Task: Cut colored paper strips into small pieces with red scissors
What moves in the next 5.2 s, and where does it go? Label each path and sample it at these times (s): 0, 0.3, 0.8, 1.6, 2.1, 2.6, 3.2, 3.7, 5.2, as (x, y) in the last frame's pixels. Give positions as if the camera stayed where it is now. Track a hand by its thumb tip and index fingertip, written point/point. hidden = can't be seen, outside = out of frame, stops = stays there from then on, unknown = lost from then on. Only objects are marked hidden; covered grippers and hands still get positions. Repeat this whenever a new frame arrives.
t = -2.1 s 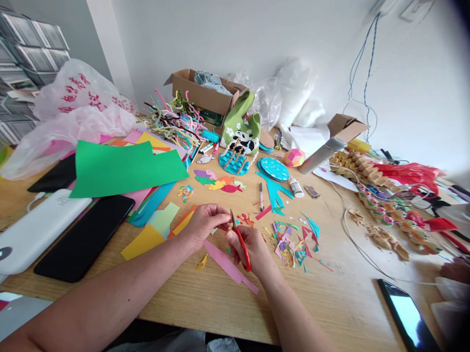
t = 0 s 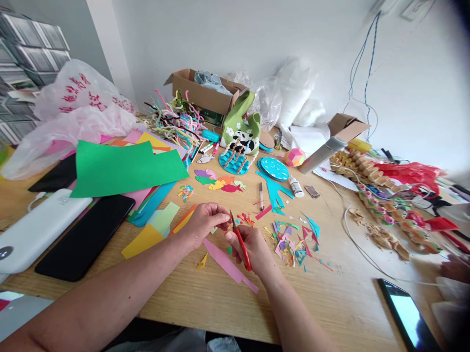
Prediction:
red scissors: (239, 240) (240, 240) (278, 223) (309, 246) (282, 236) (264, 238) (262, 224) (296, 228) (261, 216)
small orange paper piece: hidden hidden hidden hidden hidden hidden hidden (272, 224) (227, 212)
left hand: (231, 217)/(230, 219) (232, 217)/(231, 219) (224, 219)/(225, 223) (217, 215)/(224, 217) (218, 212)/(225, 209) (217, 208)/(226, 206) (217, 209)/(226, 207) (249, 227)/(252, 225) (229, 209)/(229, 207)
right hand: (221, 234)/(234, 246) (221, 234)/(233, 247) (262, 208)/(266, 228) (279, 237)/(284, 245) (277, 225)/(275, 224) (267, 233)/(264, 233) (259, 218)/(259, 220) (276, 224)/(279, 225) (239, 219)/(249, 219)

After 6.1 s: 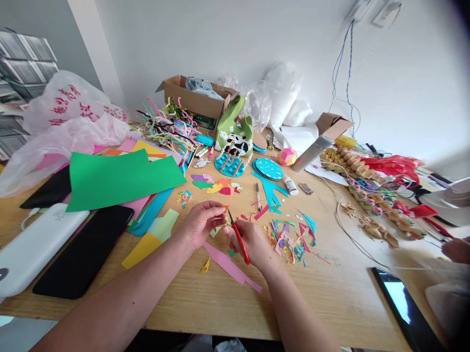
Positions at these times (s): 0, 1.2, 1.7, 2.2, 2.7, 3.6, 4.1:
left hand: (226, 210)/(223, 208) (230, 215)/(226, 216) (231, 216)/(227, 217) (232, 216)/(229, 218) (231, 217)/(228, 218) stops

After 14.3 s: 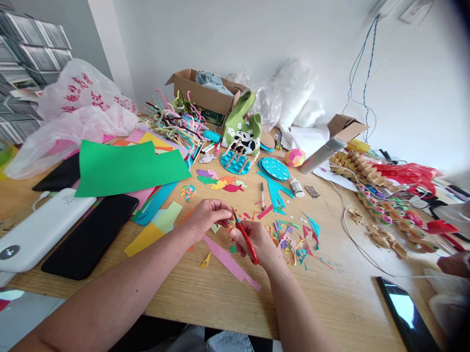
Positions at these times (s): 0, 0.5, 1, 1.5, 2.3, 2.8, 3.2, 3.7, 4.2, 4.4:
red scissors: (244, 235) (244, 235) (244, 235) (245, 234) (255, 230) (260, 228) (253, 240) (252, 249) (273, 254) (273, 250)
small orange paper piece: (232, 218) (232, 217) (232, 218) (234, 218) (231, 222) (229, 217) (235, 217) (230, 217) (228, 208) (229, 211)
left hand: (234, 214)/(233, 216) (234, 213)/(233, 215) (234, 214)/(233, 216) (236, 215)/(234, 217) (232, 221)/(232, 223) (226, 217)/(231, 218) (235, 219)/(242, 214) (231, 213)/(233, 204) (228, 208)/(232, 199) (229, 210)/(231, 204)
right hand: (224, 233)/(236, 242) (225, 233)/(238, 242) (225, 232)/(239, 241) (227, 231)/(241, 240) (236, 222)/(251, 235) (240, 222)/(255, 235) (238, 235)/(247, 250) (244, 254)/(242, 259) (306, 271)/(260, 270) (303, 267)/(260, 265)

